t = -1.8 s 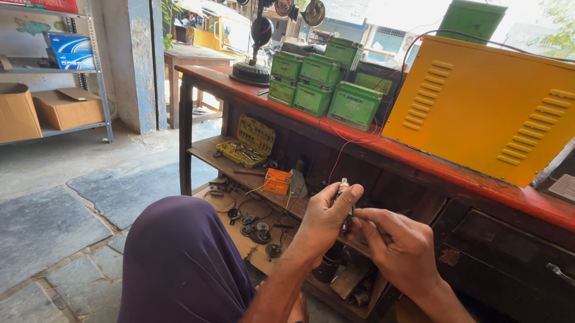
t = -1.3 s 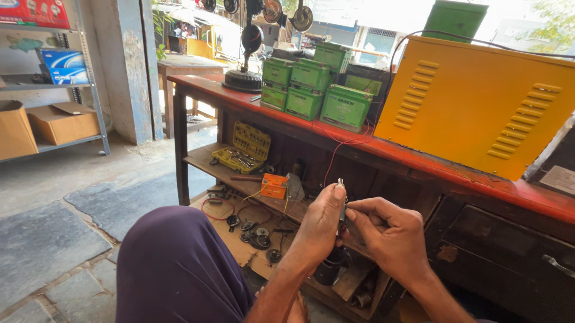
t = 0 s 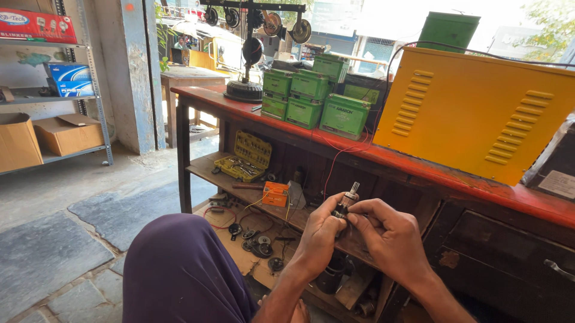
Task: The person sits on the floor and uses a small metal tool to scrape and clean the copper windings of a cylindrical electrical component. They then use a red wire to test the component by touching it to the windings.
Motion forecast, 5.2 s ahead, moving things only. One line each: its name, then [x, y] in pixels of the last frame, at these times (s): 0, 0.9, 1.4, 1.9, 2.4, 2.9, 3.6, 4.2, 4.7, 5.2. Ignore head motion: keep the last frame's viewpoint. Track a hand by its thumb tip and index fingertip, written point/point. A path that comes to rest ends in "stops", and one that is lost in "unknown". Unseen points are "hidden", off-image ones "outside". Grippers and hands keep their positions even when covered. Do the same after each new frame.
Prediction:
cylindrical motor armature with copper windings: [342, 209] [329, 217] [330, 217] [326, 221] [318, 225] [318, 225] [314, 219] [329, 222] [330, 224] [335, 225]
left hand: [341, 219]/[355, 195] [325, 209]/[340, 207] [322, 206]/[343, 203] [317, 205]/[338, 199] [309, 213]/[329, 206] [305, 207]/[322, 204] [308, 204]/[316, 202] [333, 202]/[326, 196] [316, 198]/[342, 221] [324, 200]/[350, 217]
right hand: [353, 217]/[352, 209] [340, 215]/[341, 207] [350, 218]/[345, 210] [345, 222]/[339, 214] [338, 234]/[333, 223] [338, 238]/[331, 223] [329, 244]/[325, 238] [333, 243]/[331, 233] [339, 232]/[339, 225] [343, 225]/[344, 218]

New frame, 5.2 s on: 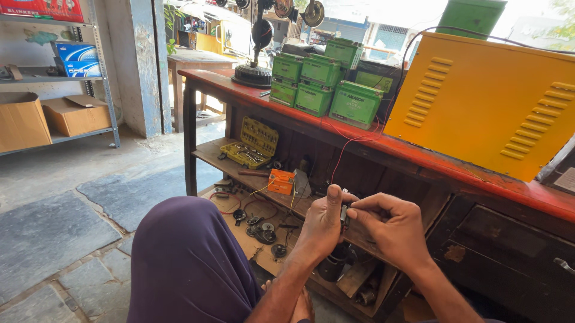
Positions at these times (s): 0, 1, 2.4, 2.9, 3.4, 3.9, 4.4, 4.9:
cylindrical motor armature with copper windings: [343, 214] [350, 204] [331, 207] [318, 203] [316, 204] [323, 200] [329, 204] [335, 212]
left hand: [334, 189]/[359, 207] [366, 213]/[360, 179] [320, 183]/[338, 177] [304, 182]/[318, 177] [303, 182]/[316, 176] [324, 184]/[316, 166] [347, 194]/[331, 177] [332, 183]/[344, 197]
right hand: [351, 214]/[353, 208] [363, 204]/[366, 198] [346, 218]/[341, 209] [331, 226]/[327, 218] [331, 229]/[327, 223] [334, 227]/[334, 226] [339, 229]/[337, 223] [345, 217]/[346, 209]

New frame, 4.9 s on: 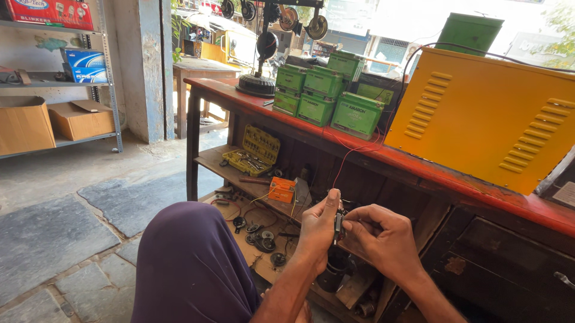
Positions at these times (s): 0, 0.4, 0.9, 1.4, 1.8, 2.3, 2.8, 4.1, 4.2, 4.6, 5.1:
cylindrical motor armature with copper windings: [338, 221] [344, 218] [349, 227] [353, 227] [348, 229] [337, 227] [337, 227] [318, 218] [315, 218] [311, 218] [322, 205]
left hand: [336, 191]/[346, 205] [343, 196]/[346, 183] [356, 205]/[362, 192] [353, 206]/[365, 209] [347, 215]/[363, 206] [334, 212]/[354, 198] [329, 192]/[349, 195] [306, 186]/[320, 182] [300, 187]/[314, 184] [294, 190]/[303, 187] [316, 188]/[310, 169]
right hand: [348, 226]/[349, 218] [352, 222]/[356, 215] [359, 216]/[359, 211] [360, 213]/[364, 209] [356, 219]/[358, 214] [353, 225]/[351, 221] [354, 226]/[351, 220] [336, 239]/[330, 230] [335, 240]/[329, 232] [328, 241]/[323, 237] [334, 233]/[330, 233]

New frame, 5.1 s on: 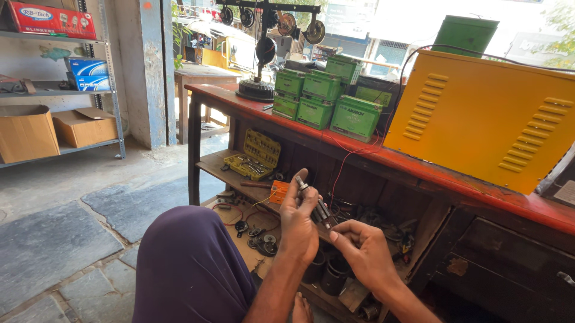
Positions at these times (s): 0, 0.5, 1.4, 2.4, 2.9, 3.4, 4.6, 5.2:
cylindrical motor armature with copper windings: [319, 207] [327, 217] [338, 217] [332, 217] [325, 223] [297, 202] [357, 233] [352, 231]
small bundle of red wire: hidden hidden hidden hidden hidden hidden [398, 215] [396, 199]
left hand: [313, 190]/[306, 171] [339, 200]/[333, 184] [343, 227]/[342, 184] [339, 216]/[342, 202] [327, 215]/[334, 202] [293, 192]/[304, 172] [363, 221]/[373, 202] [357, 224]/[364, 233]
right hand: [331, 235]/[328, 235] [340, 232]/[338, 226] [351, 220]/[352, 215] [340, 218]/[340, 216] [333, 263]/[342, 263] [334, 260]/[339, 261] [393, 229]/[394, 208] [401, 206]/[390, 192]

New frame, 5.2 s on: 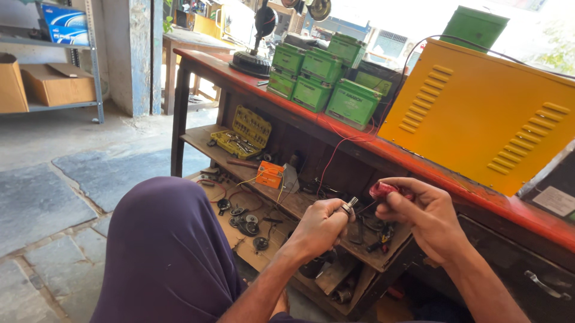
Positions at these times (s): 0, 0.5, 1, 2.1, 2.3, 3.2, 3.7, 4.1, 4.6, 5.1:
cylindrical motor armature with copper windings: [340, 220] [313, 197] [333, 217] [330, 235] [324, 209] [328, 236] [303, 204] [288, 191] [339, 218] [351, 233]
small bundle of red wire: [386, 191] [378, 226] [386, 206] [435, 192] [430, 197] [418, 176] [412, 191] [406, 196] [386, 201] [394, 191]
left hand: [345, 213]/[351, 223] [315, 195]/[325, 197] [340, 205]/[349, 214] [340, 226]/[354, 229] [328, 205]/[345, 200] [339, 228]/[348, 235] [309, 192]/[317, 190] [290, 179]/[299, 165] [339, 215]/[363, 192] [350, 235]/[381, 222]
right hand: [392, 198]/[381, 184] [375, 237]/[367, 222] [383, 218]/[379, 201] [428, 192]/[430, 181] [425, 207]/[420, 189] [412, 189]/[411, 166] [422, 191]/[418, 167] [420, 193]/[414, 167] [403, 195]/[397, 174] [392, 194]/[401, 184]

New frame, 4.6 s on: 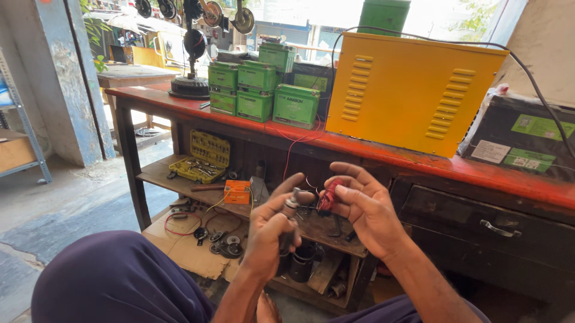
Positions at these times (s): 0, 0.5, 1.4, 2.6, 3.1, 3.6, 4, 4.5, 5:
cylindrical motor armature with copper windings: [288, 224] [302, 236] [290, 240] [269, 229] [264, 224] [259, 217] [255, 217] [257, 219] hidden
small bundle of red wire: [330, 196] [334, 185] [339, 184] [476, 154] outside [555, 183] [536, 200] [468, 227] hidden
left hand: [287, 221]/[306, 193] [301, 239]/[328, 218] [291, 242]/[322, 225] [272, 220]/[290, 211] [267, 216]/[282, 209] [259, 208]/[271, 199] [256, 202]/[268, 197] [258, 209]/[270, 199] [261, 201]/[272, 200]
right hand: [343, 186]/[335, 167] [332, 188]/[339, 177] [348, 192]/[345, 177] [498, 147]/[491, 145] outside [265, 282]/[263, 286] [492, 193]/[494, 191] [467, 226]/[463, 220] [303, 219]/[300, 171]

